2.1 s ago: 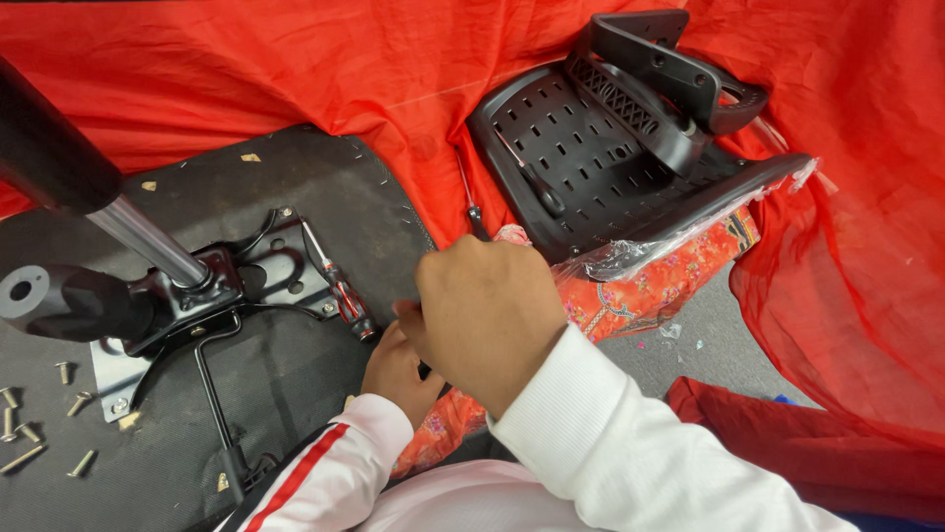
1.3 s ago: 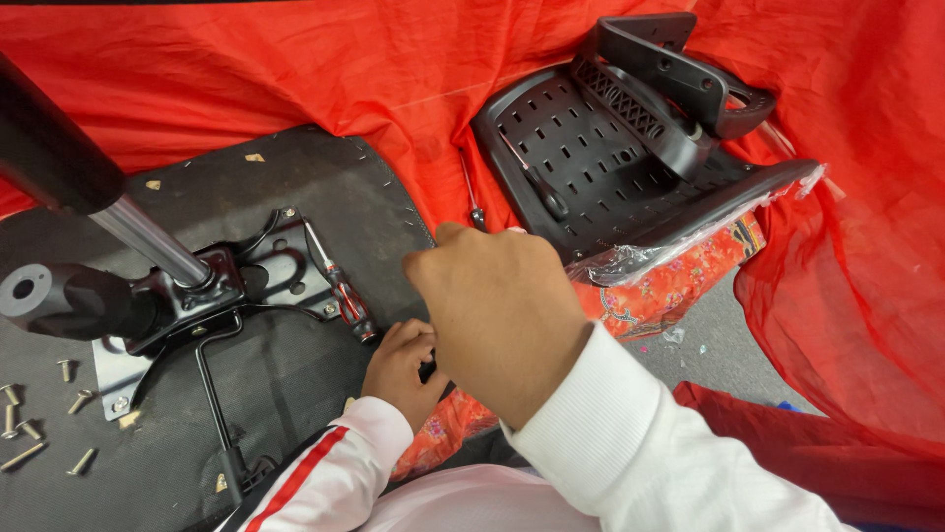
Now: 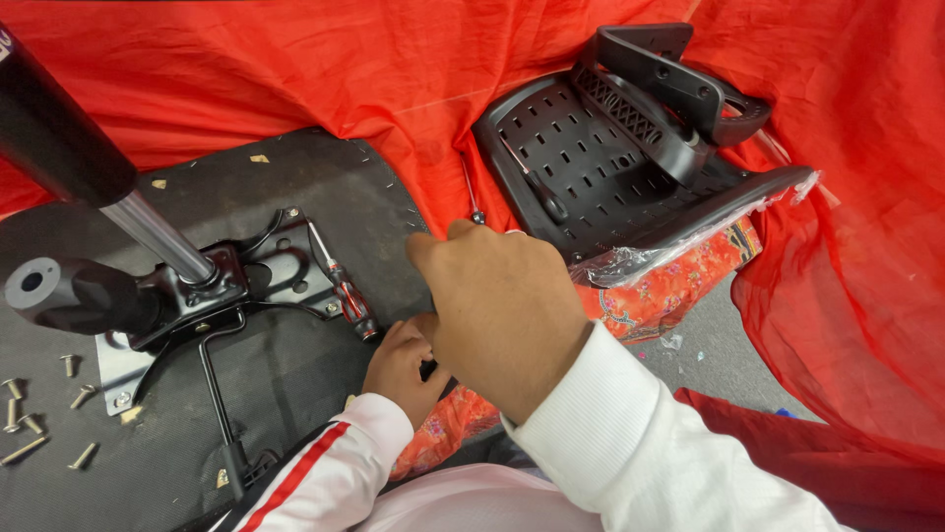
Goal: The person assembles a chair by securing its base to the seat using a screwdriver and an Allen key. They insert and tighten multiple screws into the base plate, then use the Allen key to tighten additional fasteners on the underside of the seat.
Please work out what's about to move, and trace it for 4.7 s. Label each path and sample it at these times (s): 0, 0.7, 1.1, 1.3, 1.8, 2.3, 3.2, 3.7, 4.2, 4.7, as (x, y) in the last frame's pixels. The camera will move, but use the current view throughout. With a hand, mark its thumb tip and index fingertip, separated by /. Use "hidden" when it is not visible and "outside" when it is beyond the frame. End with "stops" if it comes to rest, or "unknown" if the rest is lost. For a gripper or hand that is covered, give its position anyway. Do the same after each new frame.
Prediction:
left hand: (453, 359)/(436, 359) (453, 364)/(450, 354) stops
right hand: (430, 314)/(444, 278) (420, 288)/(467, 289) (416, 314)/(453, 303) (408, 306)/(461, 285) (424, 303)/(469, 304) (437, 286)/(469, 284) (415, 297)/(468, 289) (411, 285)/(463, 286) (411, 288)/(466, 285) (418, 303)/(474, 282)

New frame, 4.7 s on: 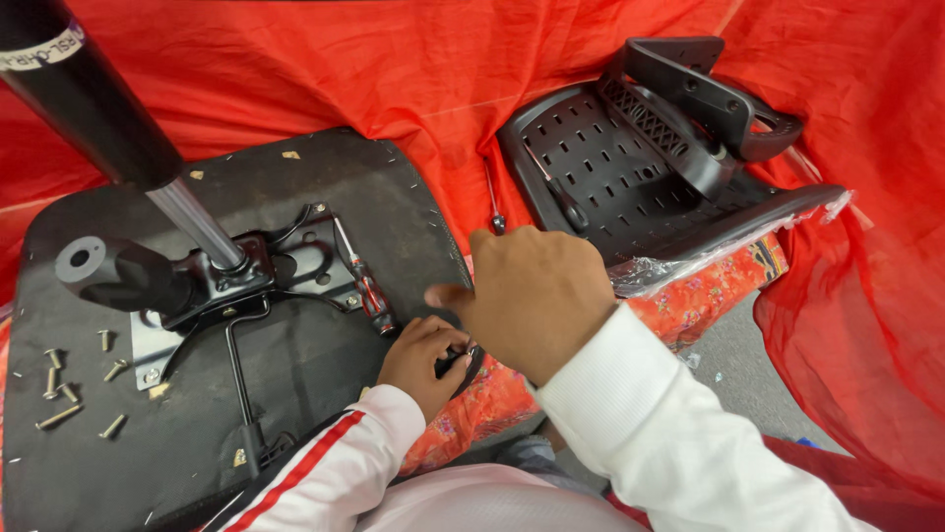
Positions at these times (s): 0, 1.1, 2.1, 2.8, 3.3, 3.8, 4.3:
black-handled screwdriver: (474, 340) (460, 305) (446, 310) hidden hidden hidden hidden
right hand: (444, 299)/(500, 281) (458, 318)/(465, 299) (448, 325)/(456, 304) (458, 297)/(494, 291) (448, 299)/(489, 300) (490, 297)/(490, 291) (476, 316)/(479, 305)

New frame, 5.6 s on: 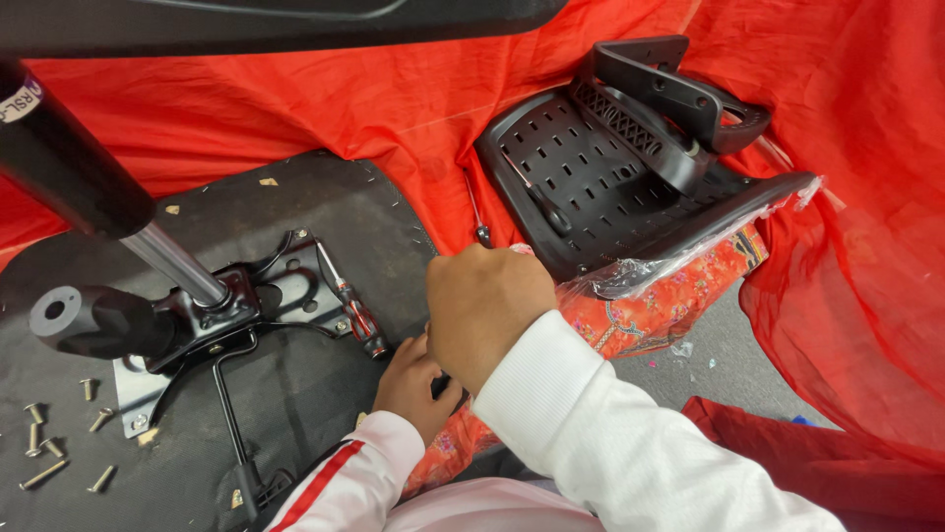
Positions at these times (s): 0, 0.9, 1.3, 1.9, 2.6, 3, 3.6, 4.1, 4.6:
black-handled screwdriver: hidden hidden hidden hidden (489, 222) (463, 53) (463, 153) (426, 146) (415, 140)
metal screw: hidden hidden hidden (439, 371) (450, 360) (478, 353) stops
left hand: (460, 379)/(460, 360) (462, 381)/(460, 359) (458, 381)/(451, 348) (459, 376)/(454, 364) (458, 367)/(456, 352) (450, 363)/(451, 352) (451, 354)/(448, 346) (443, 348)/(438, 349) (447, 355)/(446, 358)
right hand: (448, 323)/(467, 312) (462, 341)/(461, 325) (449, 333)/(457, 316) (451, 353)/(453, 308) (489, 224)/(516, 157) (483, 74)/(521, 48) (473, 163)/(452, 113) (437, 154)/(430, 137) (422, 151)/(420, 134)

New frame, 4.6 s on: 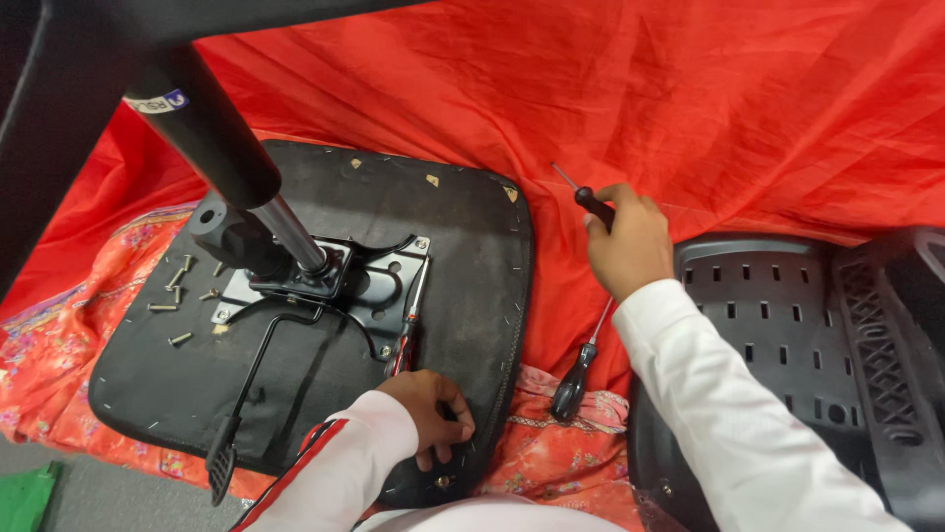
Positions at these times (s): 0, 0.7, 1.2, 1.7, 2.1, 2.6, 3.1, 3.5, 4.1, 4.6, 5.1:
black-handled screwdriver: (589, 201) (575, 226) (515, 305) hidden hidden hidden hidden (573, 292) (559, 292) (600, 228) (566, 161)
long metal screw: (162, 307) (162, 307) (162, 307) (177, 310) (167, 293) (383, 319) (475, 360) (497, 248) (525, 215) (542, 195) (540, 197)
left hand: (464, 433)/(466, 433) (464, 431)/(465, 433) (256, 329)/(262, 328) (170, 301)/(150, 305) (189, 299)/(180, 293) (390, 333)/(403, 312) (499, 379)/(504, 354) (510, 255)/(504, 230) (539, 195)/(543, 184) stops
right hand: (588, 217)/(600, 197) (579, 236)/(587, 224) (516, 312)/(522, 300) (474, 292)/(487, 278) (471, 298)/(480, 291) (492, 338)/(506, 340) (507, 348)/(535, 343) (573, 301)/(591, 293) (560, 303)/(571, 286) (594, 234)/(610, 223) (576, 157)/(578, 140)

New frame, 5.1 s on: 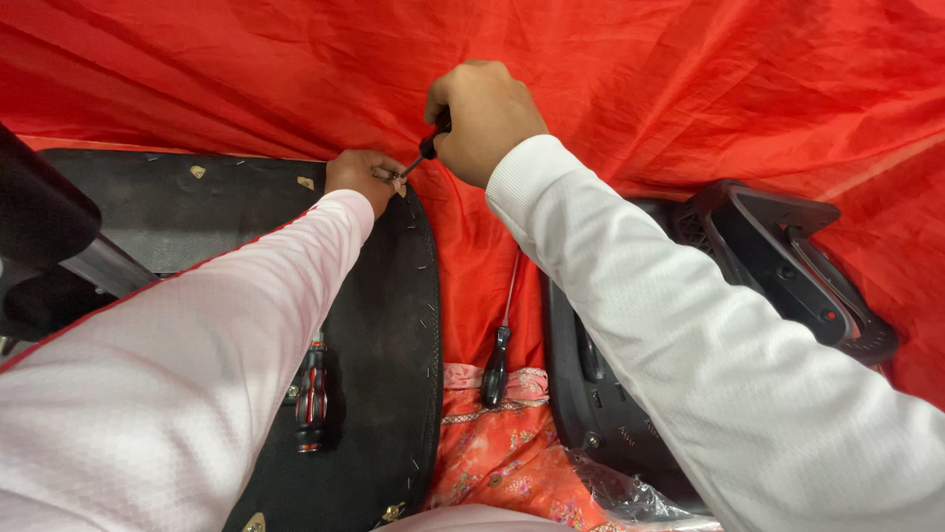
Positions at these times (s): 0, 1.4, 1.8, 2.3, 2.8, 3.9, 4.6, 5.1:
black-handled screwdriver: (431, 143) (409, 127) (410, 153) (403, 140) (405, 124) (413, 102) (401, 103) (395, 106)
left hand: (399, 179)/(402, 171) (408, 174)/(408, 168) (414, 176)/(409, 176) (405, 175)/(403, 174) (409, 174)/(402, 168) (400, 175)/(396, 167) (399, 173)/(392, 167) (410, 216)/(389, 169)
right hand: (440, 138)/(439, 120) (403, 85)/(406, 59) (399, 101)/(414, 72) (378, 74)/(401, 60) (394, 80)/(408, 52) (401, 76)/(429, 50) (371, 54)/(403, 24) (362, 81)/(403, 52)

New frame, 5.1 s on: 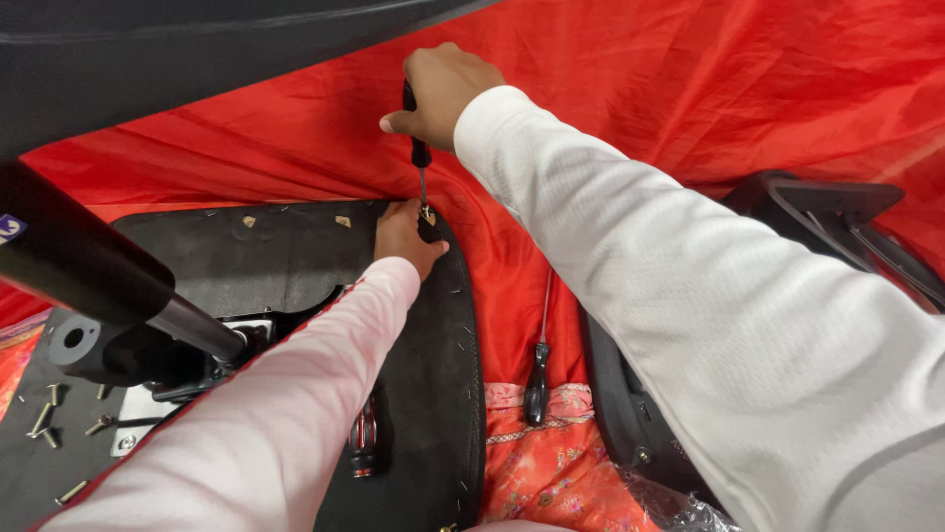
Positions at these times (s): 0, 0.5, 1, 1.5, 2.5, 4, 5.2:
left hand: (444, 244)/(421, 203) (450, 280)/(430, 240) stops
right hand: (388, 126)/(422, 96) (402, 114)/(431, 88) (414, 105)/(434, 89) (395, 111)/(405, 94) (406, 115)/(432, 96) (393, 110)/(421, 93) (393, 105)/(428, 86)

